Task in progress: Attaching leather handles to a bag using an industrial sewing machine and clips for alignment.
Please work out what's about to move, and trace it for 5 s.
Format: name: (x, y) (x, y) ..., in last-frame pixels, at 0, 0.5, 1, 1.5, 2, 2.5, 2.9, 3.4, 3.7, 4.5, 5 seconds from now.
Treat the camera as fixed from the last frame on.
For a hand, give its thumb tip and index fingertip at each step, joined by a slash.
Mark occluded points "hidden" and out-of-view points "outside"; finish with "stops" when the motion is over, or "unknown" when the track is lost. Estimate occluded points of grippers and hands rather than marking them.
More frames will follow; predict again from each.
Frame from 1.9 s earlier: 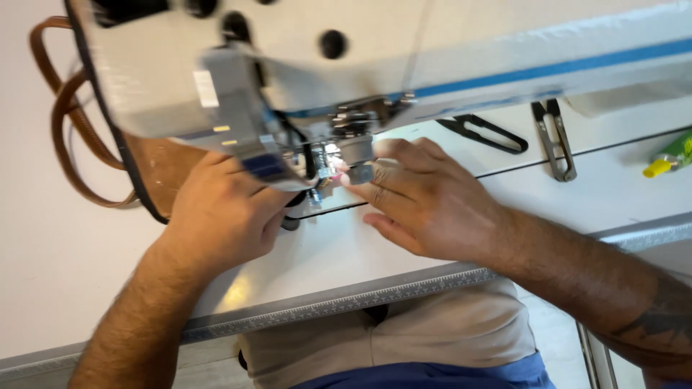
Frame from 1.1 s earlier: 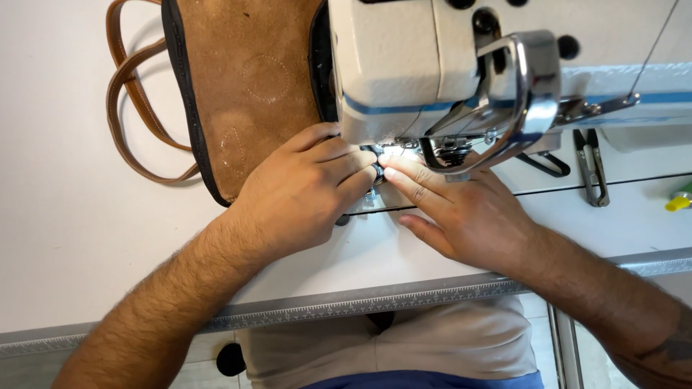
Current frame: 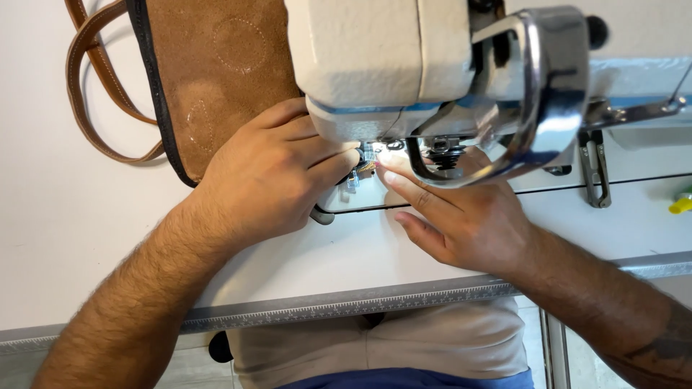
brown suede bag with black lining and leather handles: (229, 86) (223, 83) (219, 84) (219, 85) (212, 90) (220, 87) (220, 85) (229, 80) (228, 78) (223, 91) (225, 90)
left hand: (328, 161)/(338, 161) (333, 158)/(349, 154) (338, 143)/(341, 154) (336, 145)/(346, 151) (336, 158)/(333, 149) (327, 141)/(327, 162) (333, 142)/(329, 168) (342, 143)/(332, 168) (340, 139)/(330, 167) (343, 131)/(342, 151) (351, 138)/(347, 153)
right hand: (397, 213)/(387, 175) (400, 203)/(386, 164) (397, 200)/(387, 160) (402, 169)/(420, 145) (374, 156)/(406, 166) (388, 156)/(407, 176) (423, 161)/(421, 172) (420, 161)/(415, 157) (379, 188)/(371, 175) (375, 204)/(372, 182) (373, 211)/(366, 177)

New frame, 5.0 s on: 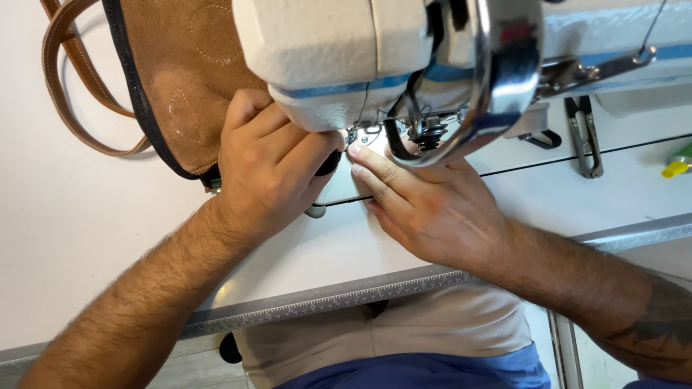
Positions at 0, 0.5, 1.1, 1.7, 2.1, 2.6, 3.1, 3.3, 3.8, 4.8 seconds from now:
brown suede bag with black lining and leather handles: (197, 86) (193, 95) (193, 85) (202, 78) (199, 78) (200, 83) (199, 85) (198, 87) (198, 85) (173, 84)
left hand: (332, 126)/(329, 142) (335, 124)/(333, 154) (319, 128)/(320, 156) (309, 139)/(319, 157) (311, 135)/(311, 163) (316, 139)/(319, 163) (323, 137)/(319, 166) (324, 139)/(316, 167) (326, 137)/(317, 166) (315, 136)/(317, 133)
right hand: (363, 198)/(353, 164) (368, 197)/(352, 157) (373, 194)/(363, 167) (495, 141)/(519, 123) (371, 194)/(357, 161) (362, 199)/(357, 166) (363, 196)/(358, 161) (364, 193)/(357, 159) (373, 188)/(359, 157) (371, 201)/(356, 154)

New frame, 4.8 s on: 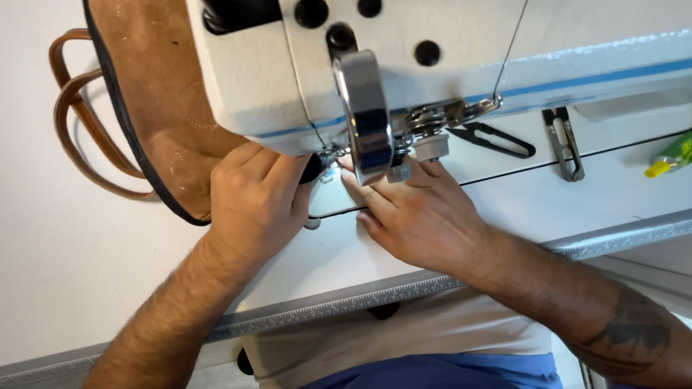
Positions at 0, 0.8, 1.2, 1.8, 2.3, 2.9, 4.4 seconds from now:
brown suede bag with black lining and leather handles: (178, 119) (156, 116) (154, 120) (155, 130) stops
silver thread snips with black blades: (563, 144) (563, 144) (563, 144) (567, 142) (504, 171) (367, 156) hidden
left hand: (302, 156)/(304, 154) (288, 144)/(289, 148) (333, 164)/(309, 124) (330, 167)/(315, 150) (331, 168)/(301, 115) (328, 171)/(297, 126) (288, 152)/(303, 150)
right hand: (359, 211)/(342, 169) (364, 212)/(385, 201) (362, 217)/(366, 194) (564, 160)/(595, 118) (504, 177)/(496, 157) (370, 163)/(388, 140) (409, 145)/(384, 135)

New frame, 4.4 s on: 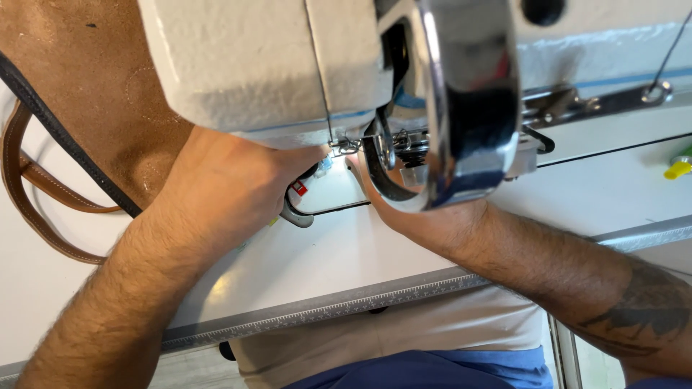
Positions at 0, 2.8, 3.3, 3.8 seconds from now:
brown suede bag with black lining and leather handles: (124, 113) (122, 89) (119, 107) (123, 107)
left hand: (286, 145)/(304, 143) (316, 146)/(300, 109) (339, 156)/(308, 107) (340, 157)/(292, 98)
right hand: (423, 138)/(395, 126) (450, 155)/(437, 178) (379, 188)/(355, 176) (365, 195)/(339, 175)

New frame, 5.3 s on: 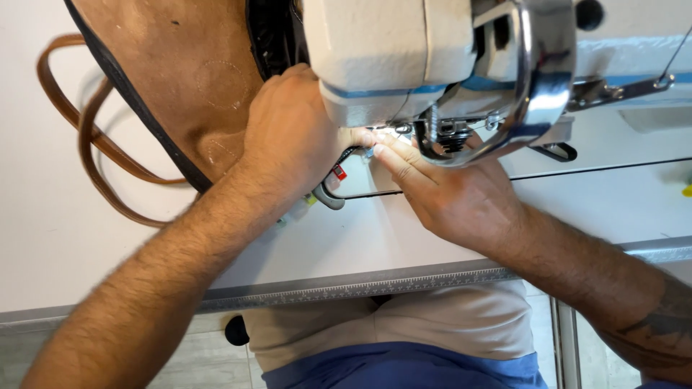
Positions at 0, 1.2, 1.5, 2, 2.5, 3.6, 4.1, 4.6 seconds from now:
brown suede bag with black lining and leather handles: (195, 92) (213, 177) (188, 124) (188, 114) (192, 114) (188, 116) (192, 125) (192, 144)
left hand: (370, 132)/(332, 106) (345, 160)/(322, 149) (338, 152)/(321, 119) (340, 126)/(325, 123) (343, 129)/(333, 110) (334, 117)/(324, 111) (334, 129)/(322, 128) (345, 148)/(331, 112)
right hand: (407, 167)/(375, 147) (410, 178)/(387, 169) (399, 182)/(382, 163) (395, 180)/(378, 160) (385, 187)/(374, 160) (387, 186)/(373, 154) (395, 181)/(379, 153) (412, 190)/(391, 170)

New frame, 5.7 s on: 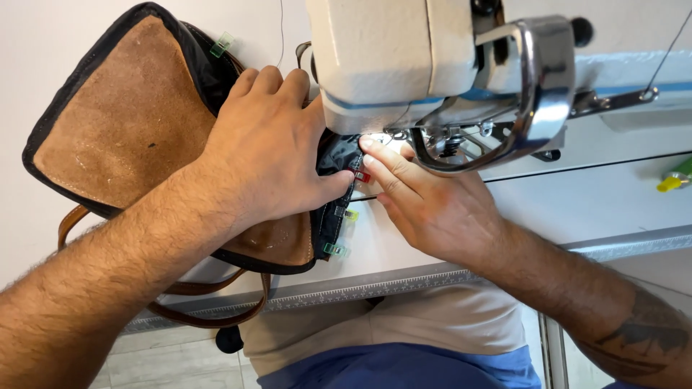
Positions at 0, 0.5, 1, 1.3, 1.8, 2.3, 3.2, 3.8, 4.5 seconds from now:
brown suede bag with black lining and leather handles: (184, 157) (243, 219) (245, 217) (227, 199) (231, 192) (255, 219) (241, 197) (241, 200) (254, 200)
red sewing clip: (362, 176) (362, 176) (362, 176) (362, 176) (362, 176) (393, 164) (368, 154) hidden hidden
left hand: (354, 175)/(318, 113) (372, 186)/(339, 109) (365, 192)/(325, 110) (342, 316)/(369, 204) (324, 308)/(350, 191) (384, 284)/(368, 191) (349, 294)/(347, 213) (347, 298)/(350, 214) (344, 155)/(350, 151)
right hand: (380, 190)/(367, 157) (396, 183)/(374, 151) (396, 187)/(376, 158) (397, 185)/(369, 159) (424, 175)/(424, 158) (399, 200)/(390, 189) (415, 187)/(388, 168) (412, 191)/(397, 167) (403, 200)/(379, 174)

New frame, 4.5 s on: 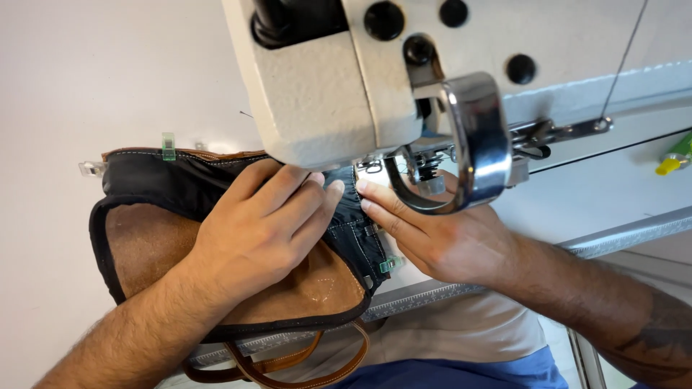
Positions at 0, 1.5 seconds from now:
brown suede bag with black lining and leather handles: (238, 246) (274, 287)
left hand: (324, 189)/(329, 185) (327, 222)/(342, 213)
right hand: (391, 224)/(363, 201) (402, 255)/(391, 248)

